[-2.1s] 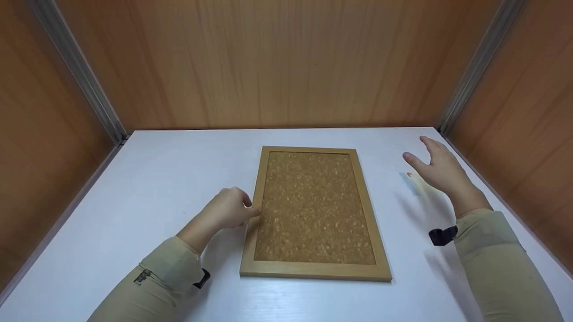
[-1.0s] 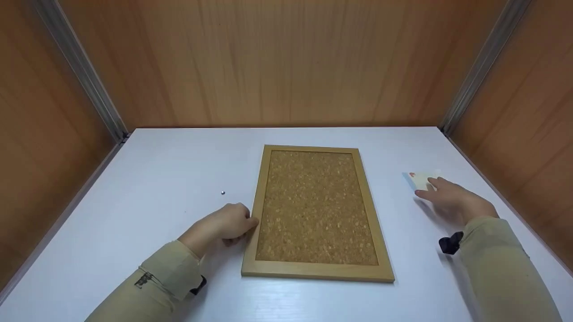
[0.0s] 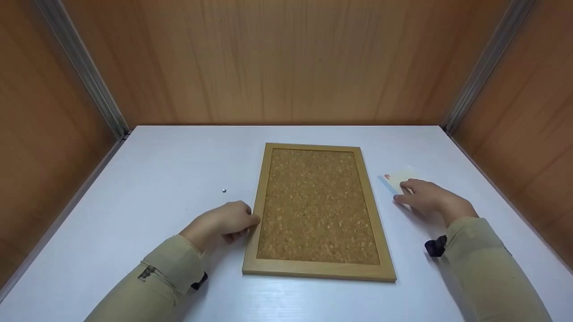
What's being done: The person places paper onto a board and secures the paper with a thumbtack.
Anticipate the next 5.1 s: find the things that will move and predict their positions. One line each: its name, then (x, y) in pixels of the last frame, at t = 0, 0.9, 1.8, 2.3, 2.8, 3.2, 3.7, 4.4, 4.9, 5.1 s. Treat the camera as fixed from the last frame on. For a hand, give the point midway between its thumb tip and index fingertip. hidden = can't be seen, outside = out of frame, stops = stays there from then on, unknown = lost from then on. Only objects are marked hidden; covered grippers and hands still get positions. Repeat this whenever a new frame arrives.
cream note paper with blue stripe: (399, 182) (394, 186) (394, 186) (394, 186) (397, 186) (397, 184) (396, 181) (408, 163) (406, 160) (393, 163)
right hand: (394, 191) (405, 163) (408, 186) (406, 190) (406, 189) (409, 185) (411, 176) (423, 152) (421, 150) (412, 151)

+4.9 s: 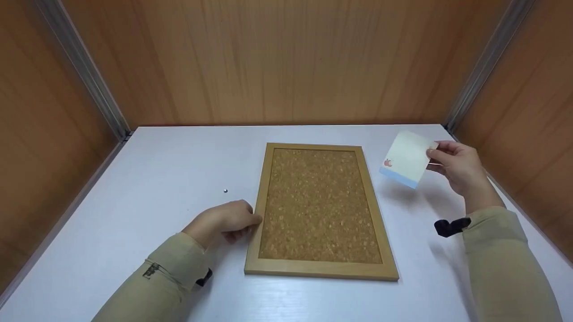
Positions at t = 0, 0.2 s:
cream note paper with blue stripe: (407, 158) (395, 162)

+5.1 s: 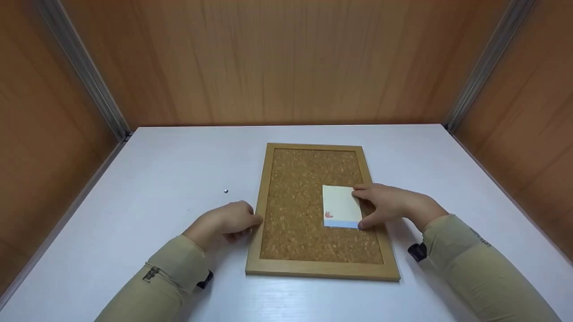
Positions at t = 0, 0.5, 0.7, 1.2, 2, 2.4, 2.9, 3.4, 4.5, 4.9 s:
left hand: (252, 226) (251, 225) (252, 224) (242, 180) (225, 188) (221, 190) (218, 194) (217, 190) (212, 199) (215, 200)

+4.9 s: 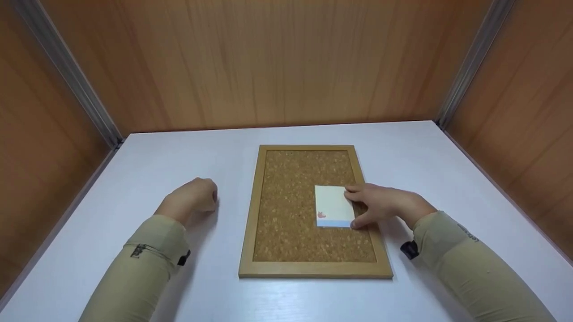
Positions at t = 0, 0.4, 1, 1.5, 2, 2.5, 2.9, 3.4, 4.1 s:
small metal thumbtack: hidden hidden hidden hidden hidden hidden (233, 175) (254, 169) (275, 171)
left hand: (208, 204) (210, 185) (208, 199) (204, 208) (203, 208) (212, 196) (229, 178) (249, 171) (270, 173)

